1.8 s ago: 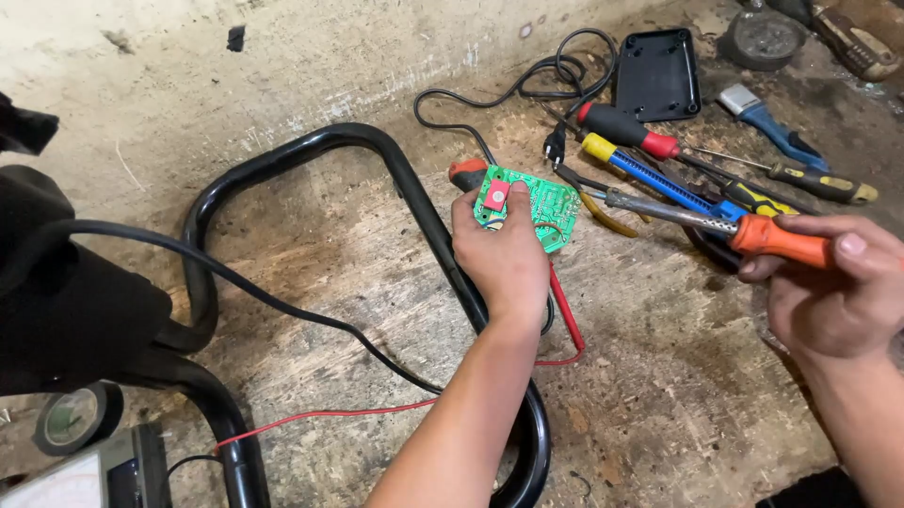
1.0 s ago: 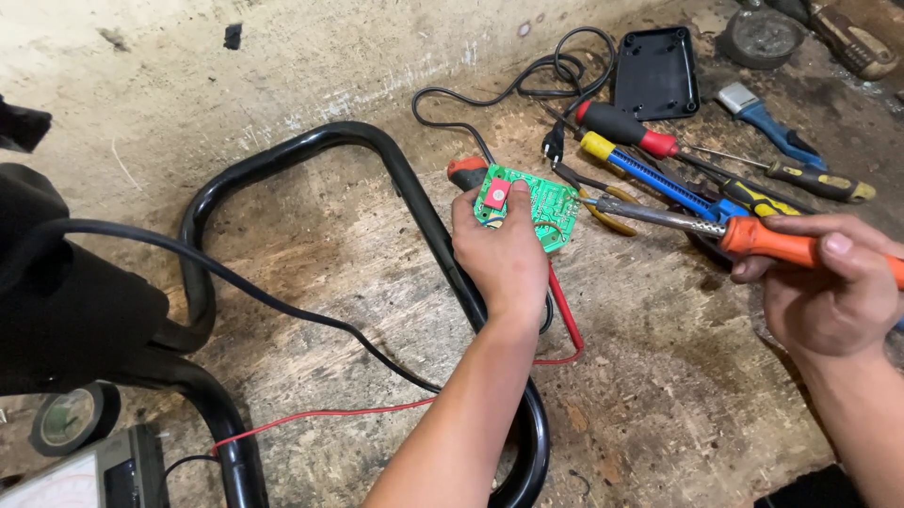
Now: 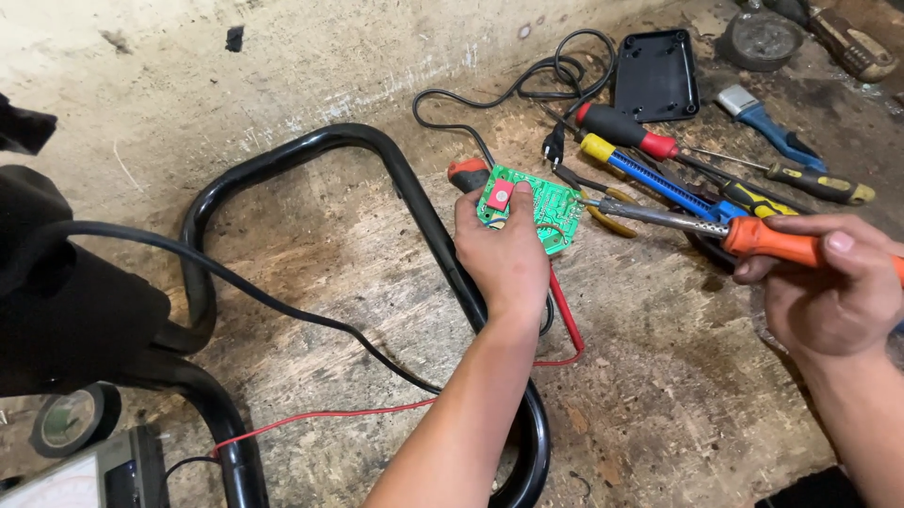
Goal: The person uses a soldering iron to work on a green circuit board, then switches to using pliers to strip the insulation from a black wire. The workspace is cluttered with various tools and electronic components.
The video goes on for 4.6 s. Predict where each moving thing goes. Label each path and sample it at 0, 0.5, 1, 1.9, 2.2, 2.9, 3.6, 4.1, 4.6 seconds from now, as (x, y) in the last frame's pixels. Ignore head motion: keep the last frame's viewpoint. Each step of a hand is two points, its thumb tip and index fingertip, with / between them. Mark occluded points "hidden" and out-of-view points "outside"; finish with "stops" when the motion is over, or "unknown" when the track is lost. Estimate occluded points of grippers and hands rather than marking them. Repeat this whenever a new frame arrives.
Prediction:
orange-handled soldering iron: (749, 237) (746, 239) (770, 238) (755, 244) (740, 255) (758, 251) stops
right hand: (825, 250)/(782, 227) (814, 248)/(781, 234) (851, 252)/(801, 230) (826, 255)/(794, 236) (804, 278)/(777, 243) (836, 274)/(795, 240) stops

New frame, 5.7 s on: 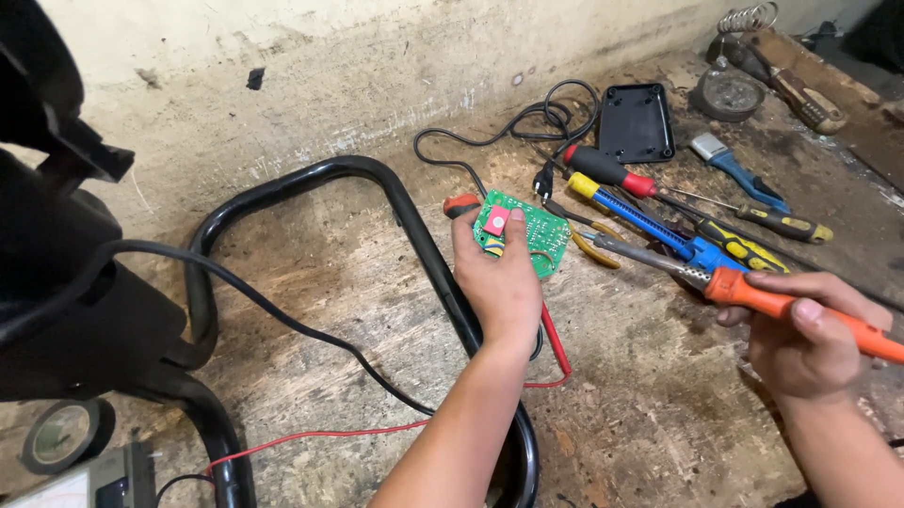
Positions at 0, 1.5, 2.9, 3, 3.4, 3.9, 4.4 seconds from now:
orange-handled soldering iron: (729, 286) (726, 285) (751, 275) (746, 274) (771, 263) outside (815, 27)
left hand: (514, 213)/(489, 213) (513, 213)/(491, 215) (514, 209)/(491, 213) (516, 210)/(493, 211) (525, 209)/(502, 207) (509, 203)/(512, 207) (512, 207)/(539, 199)
right hand: (791, 312)/(762, 277) (789, 310)/(760, 275) (823, 293)/(785, 271) (819, 291)/(780, 271) (846, 285)/(802, 263) outside (839, 19)/(809, 29)

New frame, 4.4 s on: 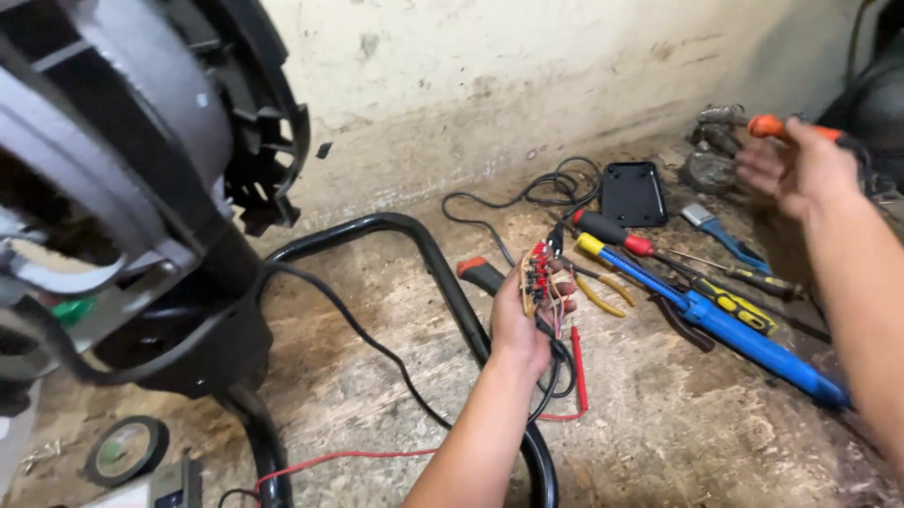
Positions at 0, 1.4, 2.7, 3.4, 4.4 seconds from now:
orange-handled soldering iron: (770, 127) (763, 144) stops
green circuit board: (538, 281) (575, 283) (563, 285) (565, 279) (561, 277)
left hand: (527, 262)/(550, 255) (560, 258)/(556, 246) (549, 258)/(546, 252) (545, 253)/(544, 252) (528, 257)/(538, 250)
right hand: (788, 122)/(766, 128) (598, 294)/(598, 290) (588, 294)/(586, 282) (592, 281)/(592, 278) (623, 260)/(613, 264)

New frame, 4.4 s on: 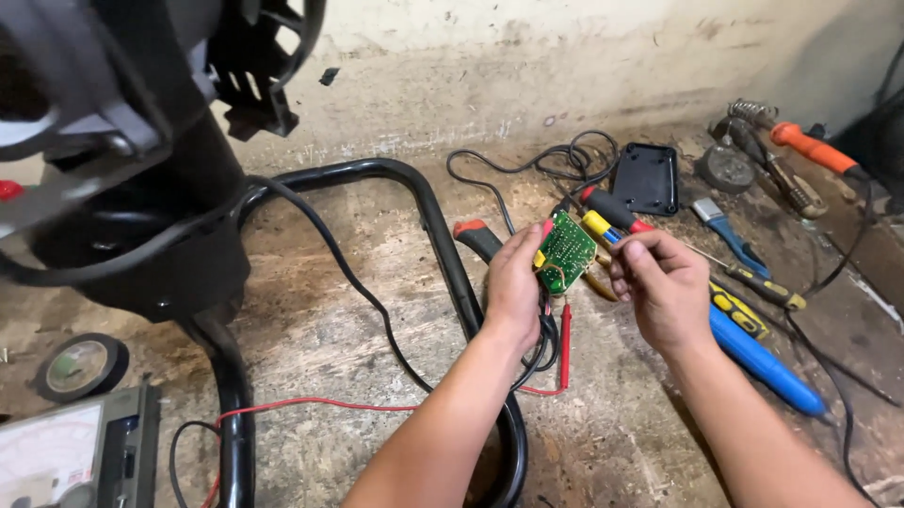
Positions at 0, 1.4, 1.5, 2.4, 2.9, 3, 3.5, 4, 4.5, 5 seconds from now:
green circuit board: (565, 253) (603, 273) (607, 279) (591, 251) (592, 252) (593, 251) (592, 253) (592, 248) (582, 241) (576, 251)
left hand: (535, 227)/(545, 221) (607, 274)/(600, 225) (607, 268)/(600, 227) (631, 277)/(570, 223) (622, 262)/(583, 230) (626, 265)/(585, 233) (629, 266)/(574, 223) (631, 287)/(571, 201) (619, 272)/(557, 203) (594, 252)/(594, 220)
right hand: (633, 243)/(621, 247) (616, 260)/(624, 231) (622, 258)/(625, 231) (627, 255)/(626, 239) (623, 252)/(622, 244) (626, 252)/(623, 246) (629, 253)/(621, 249) (634, 254)/(623, 254) (636, 242)/(629, 242) (634, 246)/(630, 238)

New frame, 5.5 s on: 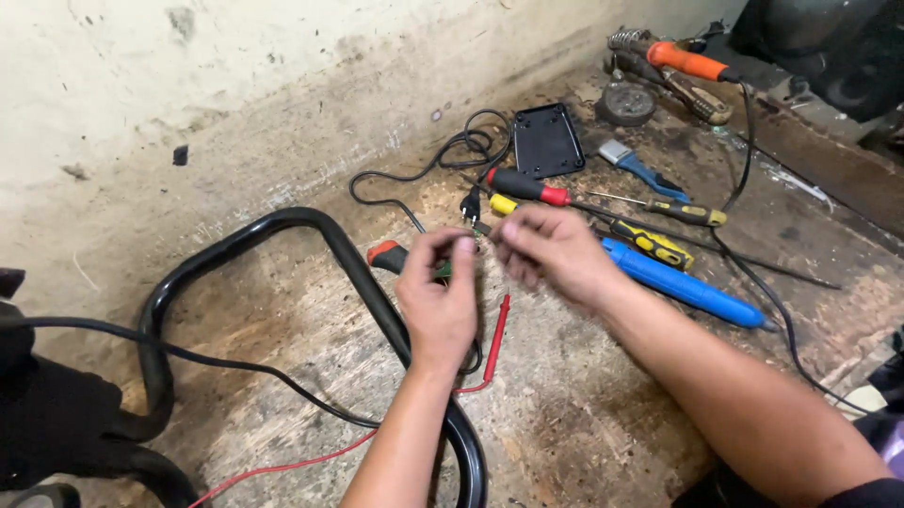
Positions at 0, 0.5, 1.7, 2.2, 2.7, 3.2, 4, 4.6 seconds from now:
blue desoldering pump with yellow tip: (636, 267) (619, 251) (632, 252) (627, 264) stops
dark-handled long-nose pliers: hidden (611, 278) hidden (494, 236) (487, 243) (476, 250) (489, 255) (483, 255)
tiny black electronic component: (480, 236) (424, 225) (420, 221) stops
left hand: (464, 241)/(465, 231) (424, 237)/(426, 228) (420, 231)/(418, 215) (419, 226)/(408, 212) (418, 228)/(411, 216) (412, 248)/(401, 237) (428, 230)/(413, 215) (417, 229)/(405, 212)
right hand: (505, 229)/(499, 235) (562, 217)/(563, 200) (564, 202)/(561, 175) (502, 242)/(493, 218) (488, 263)/(505, 258) (484, 276)/(497, 266) (490, 281)/(499, 273) (484, 286)/(493, 279)

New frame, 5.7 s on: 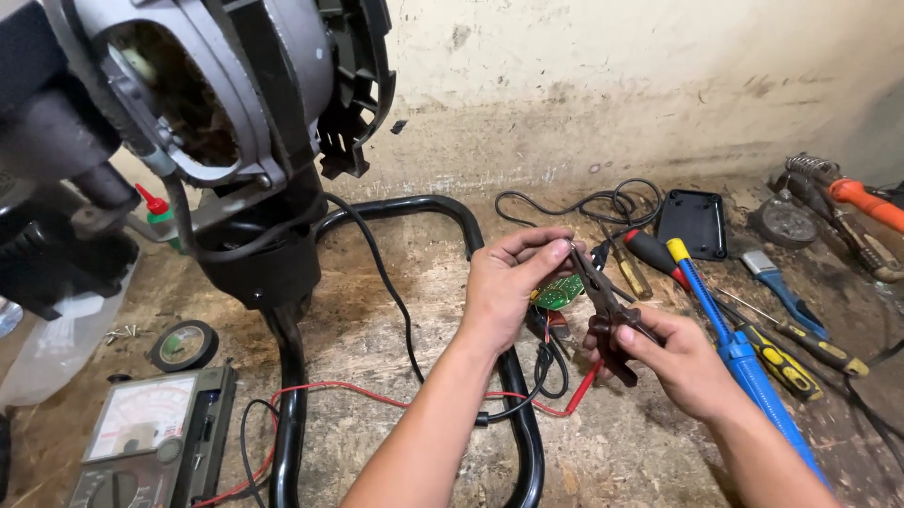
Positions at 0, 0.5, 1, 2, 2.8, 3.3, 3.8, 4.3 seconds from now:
right hand: (616, 330)/(597, 338) (615, 327)/(607, 331) (614, 331)/(611, 332) (610, 334)/(613, 331) (608, 333)/(617, 321) (611, 329)/(620, 336) (607, 333)/(610, 325) (605, 333)/(610, 337)

